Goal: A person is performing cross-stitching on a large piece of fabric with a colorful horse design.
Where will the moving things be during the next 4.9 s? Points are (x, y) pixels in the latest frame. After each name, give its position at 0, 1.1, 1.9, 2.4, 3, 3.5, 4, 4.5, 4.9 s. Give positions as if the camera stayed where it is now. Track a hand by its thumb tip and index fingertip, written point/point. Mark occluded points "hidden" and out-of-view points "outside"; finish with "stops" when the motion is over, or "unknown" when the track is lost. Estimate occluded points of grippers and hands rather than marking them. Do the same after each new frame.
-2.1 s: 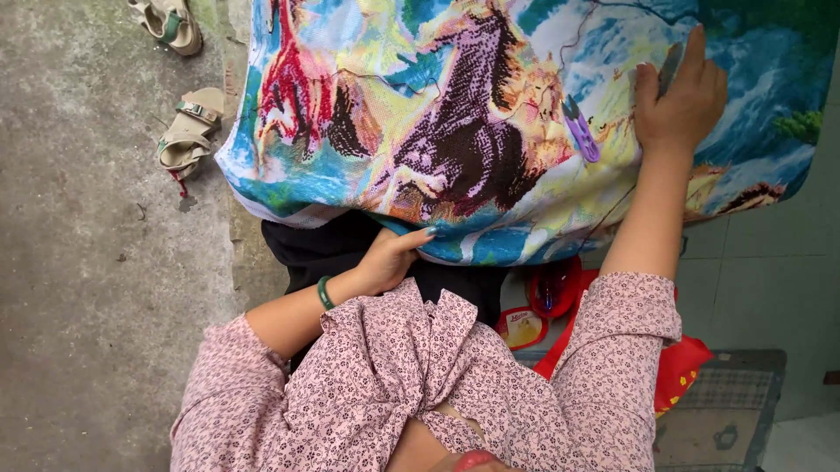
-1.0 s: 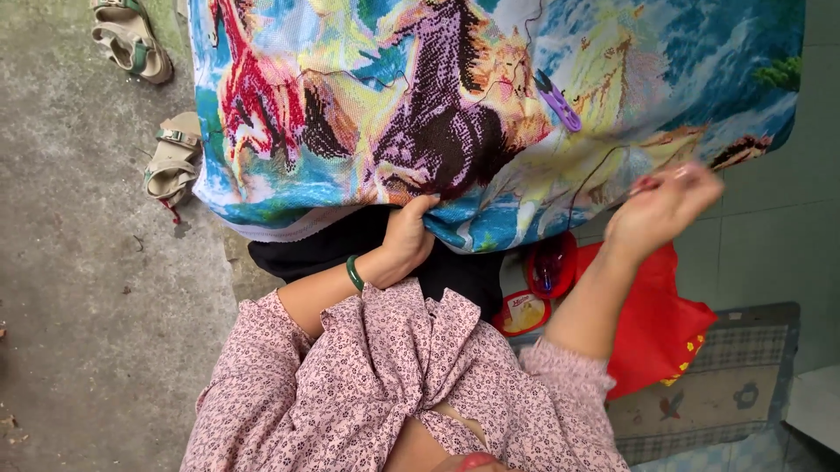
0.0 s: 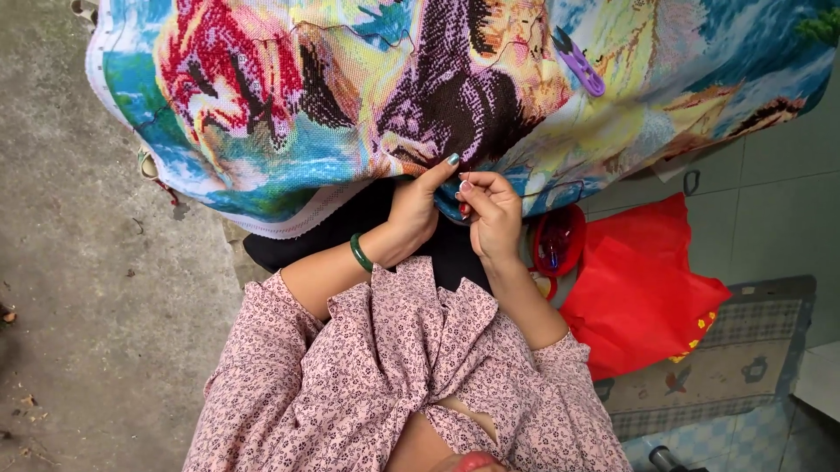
left hand: (460, 164)/(453, 166) (457, 169)/(453, 166) (454, 173)/(443, 158) (462, 181)/(446, 161) stops

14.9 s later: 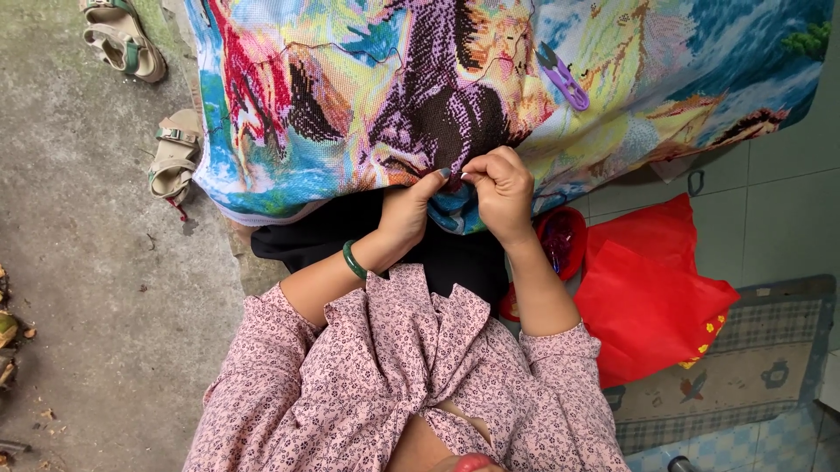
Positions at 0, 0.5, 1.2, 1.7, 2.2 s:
needle with dark red thread: (458, 176) (465, 171) (482, 228) (498, 286) (516, 216)
left hand: (455, 180)/(437, 164) (451, 185)/(436, 167) (404, 190)/(418, 164) (454, 174)/(451, 163) (461, 186)/(445, 174)
right hand: (460, 169)/(465, 173) (469, 169)/(476, 149) (364, 215)/(375, 211) (547, 432)/(546, 437) (524, 227)/(555, 190)

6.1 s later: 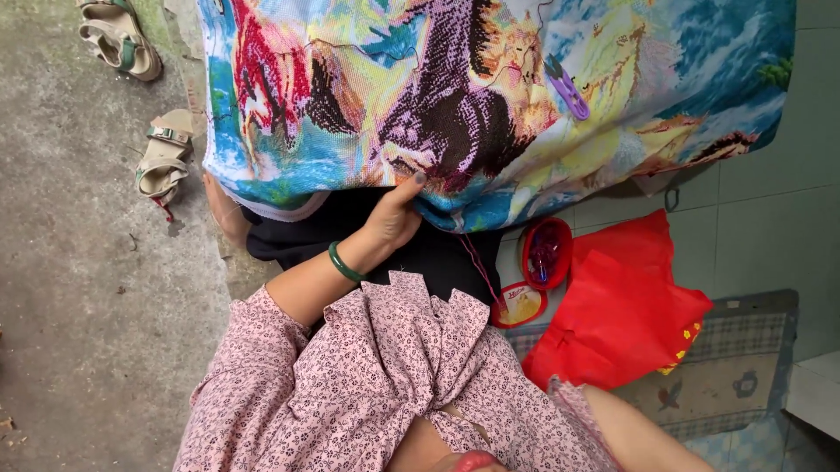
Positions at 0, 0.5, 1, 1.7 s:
needle with dark red thread: (483, 273) (460, 211) (458, 184) (457, 182)
left hand: (423, 176)/(438, 169) (460, 172)/(448, 170) stops
right hand: outside/(787, 452) (469, 211)/(466, 206) (464, 187)/(462, 184) (460, 186)/(461, 183)

